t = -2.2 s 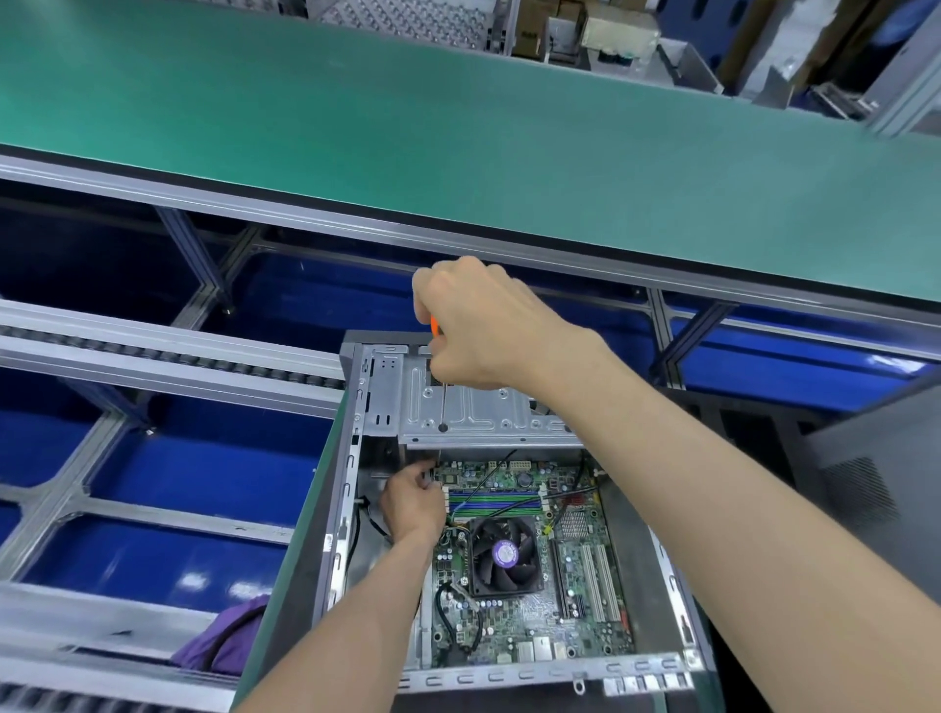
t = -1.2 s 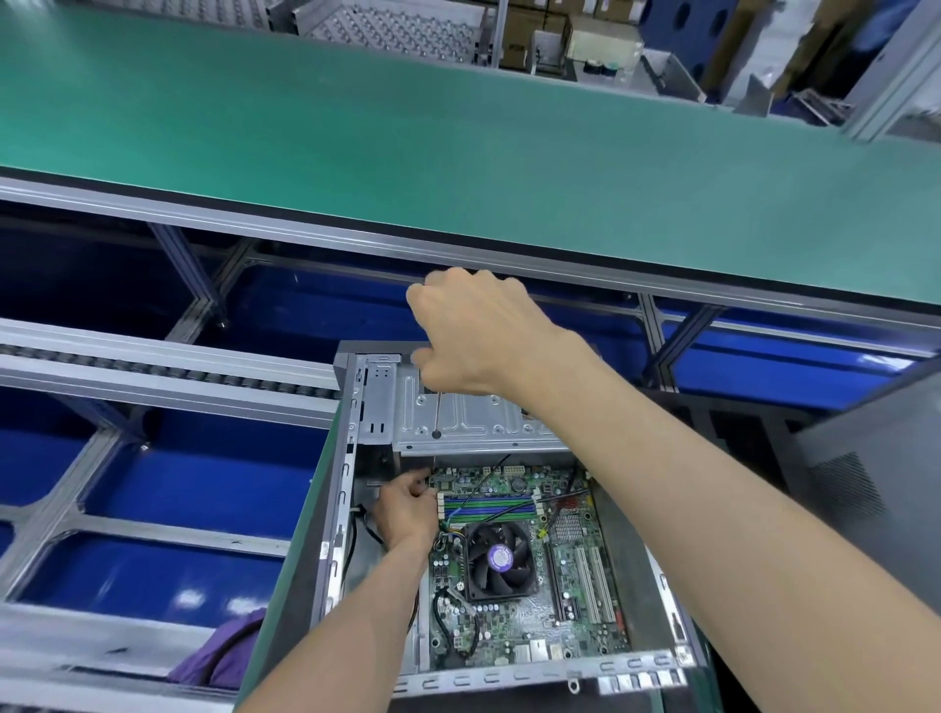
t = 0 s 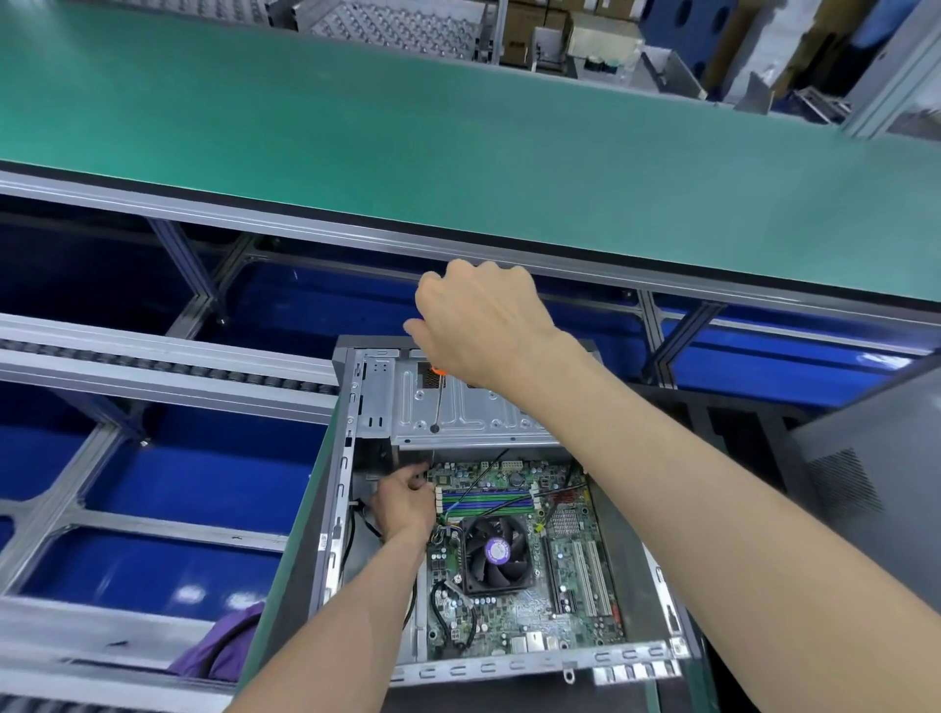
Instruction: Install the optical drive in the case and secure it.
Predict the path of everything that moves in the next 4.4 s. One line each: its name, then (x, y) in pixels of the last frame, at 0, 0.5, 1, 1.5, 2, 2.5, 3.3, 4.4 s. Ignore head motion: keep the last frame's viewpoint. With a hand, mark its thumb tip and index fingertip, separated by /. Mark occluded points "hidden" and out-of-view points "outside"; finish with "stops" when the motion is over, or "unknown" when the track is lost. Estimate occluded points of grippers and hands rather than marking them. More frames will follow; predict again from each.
right hand: (417, 309)/(446, 304) (430, 340)/(441, 327) (443, 346)/(430, 333) (438, 333)/(441, 329) (427, 311)/(447, 312) (413, 323)/(441, 308) (426, 310)/(440, 311) (440, 348)/(421, 328)

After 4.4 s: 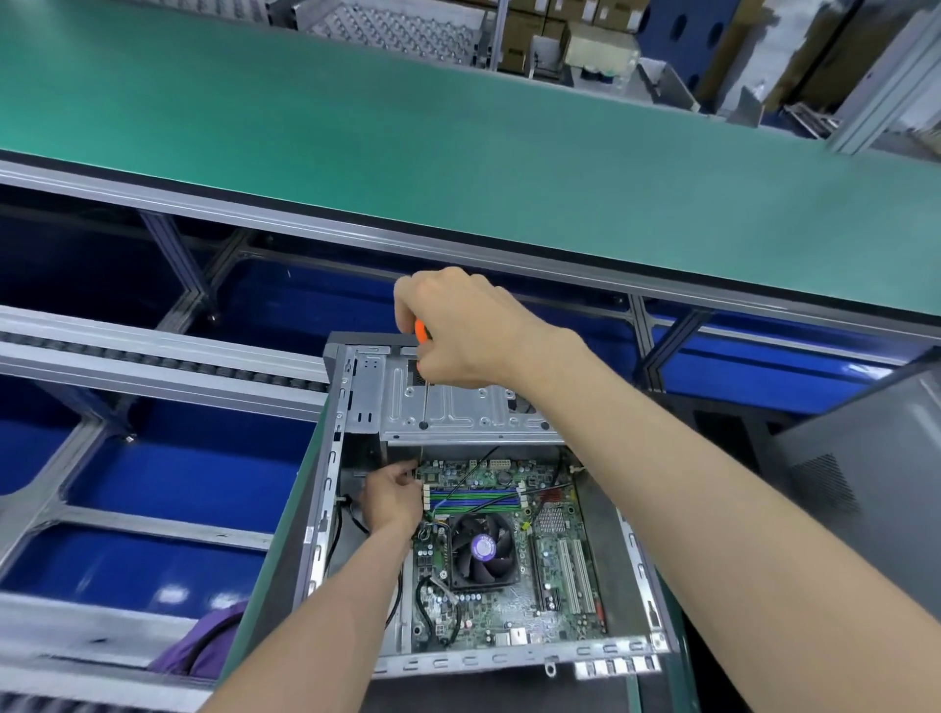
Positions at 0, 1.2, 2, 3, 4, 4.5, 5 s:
right hand: (429, 342)/(411, 322) (409, 316)/(440, 310) (411, 305)/(429, 307) (414, 332)/(423, 313) (438, 341)/(431, 328) (436, 337)/(443, 328) (428, 328)/(441, 315)

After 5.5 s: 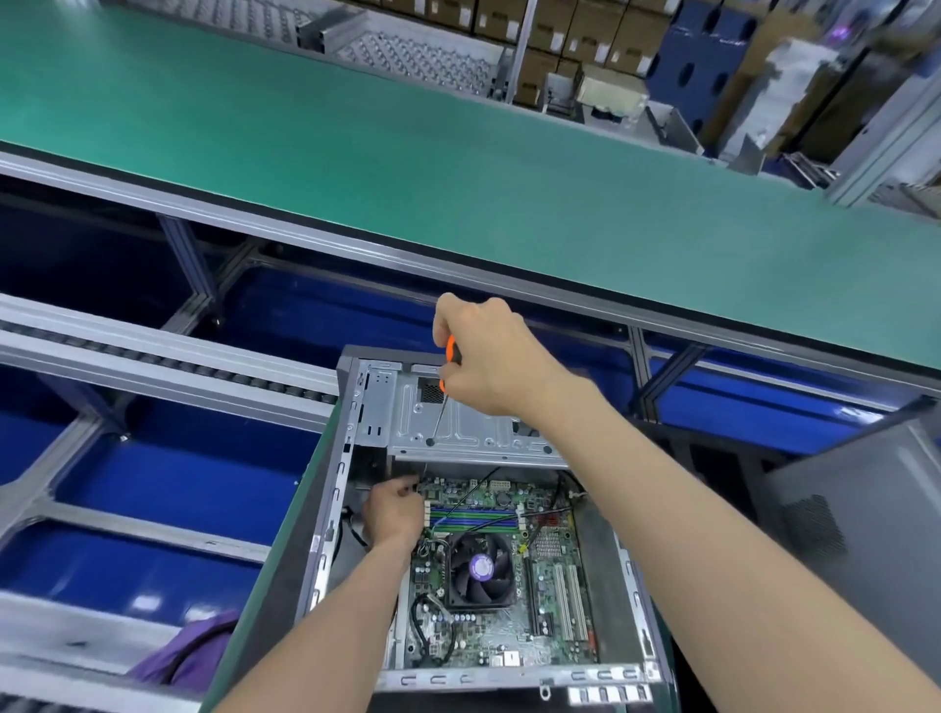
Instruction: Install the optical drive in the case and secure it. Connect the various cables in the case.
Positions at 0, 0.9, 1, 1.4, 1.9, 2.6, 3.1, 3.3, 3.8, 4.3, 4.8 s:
orange-handled screwdriver: (445, 382) (442, 356) (458, 330) (552, 358) (675, 583) (616, 514) stops
black cable with orange connector: (496, 520) (496, 520) (496, 520) (496, 520) (496, 520) (496, 517) (515, 513) (517, 505) (508, 498) stops
left hand: (410, 495)/(416, 471) (425, 477)/(424, 475) (432, 473)/(426, 466) (479, 487)/(480, 489) (496, 506)/(489, 501) (492, 510)/(486, 528) (538, 517)/(532, 509) (530, 508)/(528, 512) (499, 493)/(497, 509) (503, 502)/(502, 501) (507, 510)/(508, 515)
right hand: (457, 361)/(444, 340) (447, 398)/(434, 415) (455, 374)/(443, 388) (559, 386)/(551, 412) (678, 595)/(683, 621) (638, 603)/(635, 602) (557, 530)/(564, 557) (545, 543)/(555, 556) (550, 530)/(552, 536) (556, 540)/(562, 525) (552, 543)/(539, 526)

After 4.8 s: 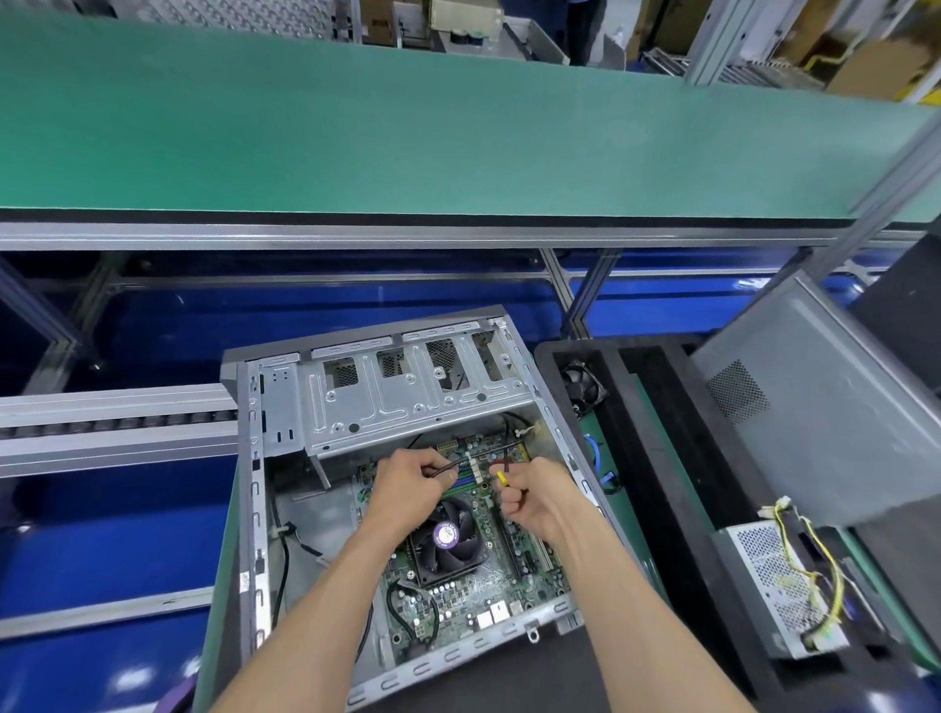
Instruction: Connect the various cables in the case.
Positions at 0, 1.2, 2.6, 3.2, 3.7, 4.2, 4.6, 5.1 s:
black cable with yellow connector: (504, 465) (507, 470) (497, 443) (497, 443) (495, 443) (499, 437) (498, 439) (499, 427)
black cable with orange connector: (462, 460) (482, 451) (468, 430) (488, 437) stops
left hand: (458, 469)/(459, 474) (506, 483)/(504, 475) (502, 463)/(499, 451) (503, 443)/(511, 448) (504, 440)/(511, 448) (528, 441)/(518, 439) (526, 450)/(508, 449) (531, 437)/(518, 433)
right hand: (511, 486)/(494, 474) (509, 472)/(498, 470) (499, 523)/(515, 482) (498, 521)/(514, 478) (497, 522)/(512, 485) (495, 522)/(516, 476) stops

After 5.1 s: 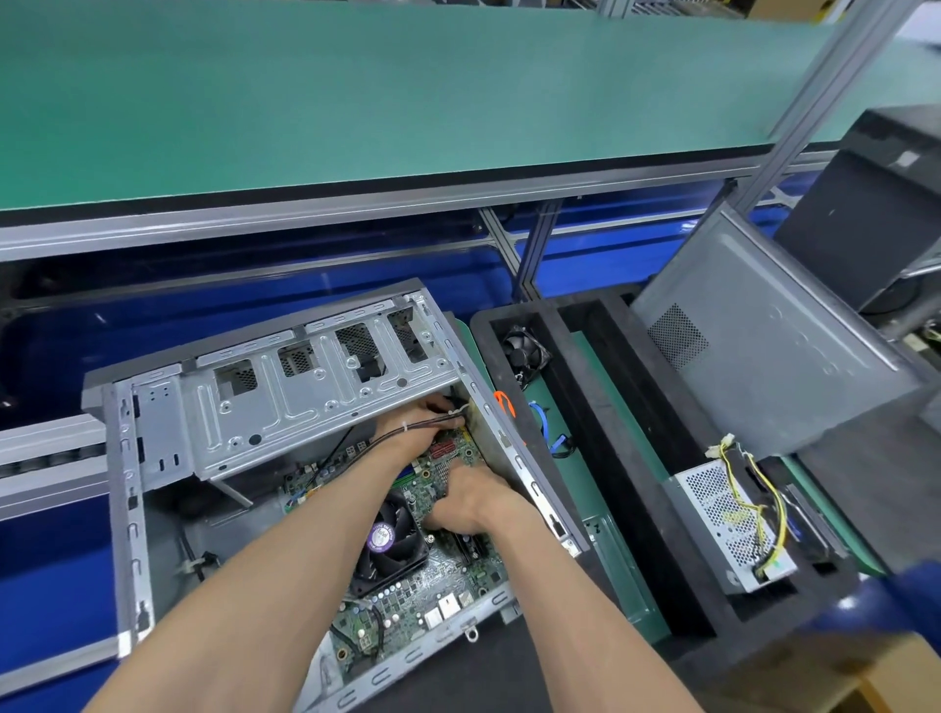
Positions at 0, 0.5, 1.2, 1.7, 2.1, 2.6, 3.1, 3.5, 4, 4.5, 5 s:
left hand: (468, 415)/(455, 413) (469, 418)/(460, 411) (461, 415)/(457, 412) (460, 413)/(454, 412) (462, 413)/(457, 408) (463, 410)/(455, 409) (464, 412)/(459, 405) (463, 414)/(455, 408) (463, 417)/(450, 428) (443, 427)/(442, 412) (378, 490)/(342, 459)
right hand: (435, 512)/(460, 455) (434, 509)/(458, 466) (438, 506)/(457, 470) (438, 507)/(456, 473) (438, 505)/(457, 475) (436, 505)/(456, 475) (438, 504)/(456, 473) (437, 503)/(457, 472) (437, 503)/(457, 470) (439, 506)/(458, 469) (444, 486)/(450, 493)

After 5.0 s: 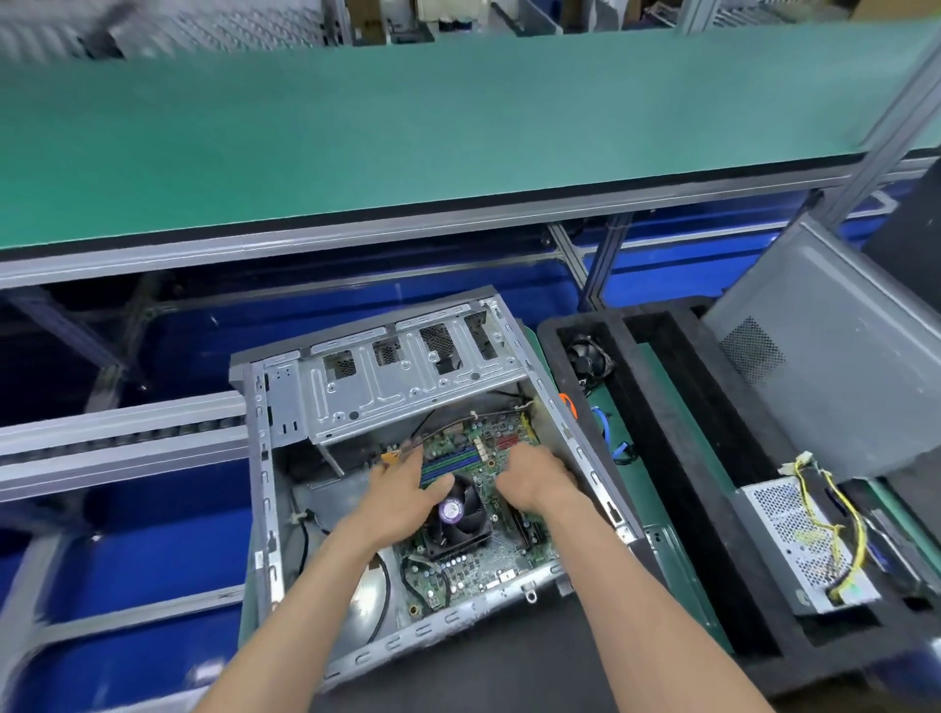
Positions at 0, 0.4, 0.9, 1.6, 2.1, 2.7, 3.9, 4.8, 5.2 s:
open metal computer case: (419, 469) (419, 469) (419, 469) (419, 469) (419, 469) (419, 469) (429, 486) (424, 485) (419, 484)
black cable with orange connector: (450, 423) (437, 437) (467, 439) (458, 437) (461, 430) (457, 414) (524, 454) (542, 454) hidden
left hand: (451, 469)/(420, 442) (423, 465)/(416, 435) (453, 466)/(462, 457) (445, 448)/(461, 450) (452, 437)/(462, 441) (449, 443)/(450, 436) (564, 486)/(577, 474) (581, 487)/(589, 481) unknown
right hand: (508, 473)/(513, 479) (507, 465)/(509, 472) (485, 426)/(472, 450) (487, 475)/(481, 489) (455, 490)/(474, 493) (367, 582)/(378, 577) (426, 605)/(441, 594) (421, 608)/(437, 600) unknown

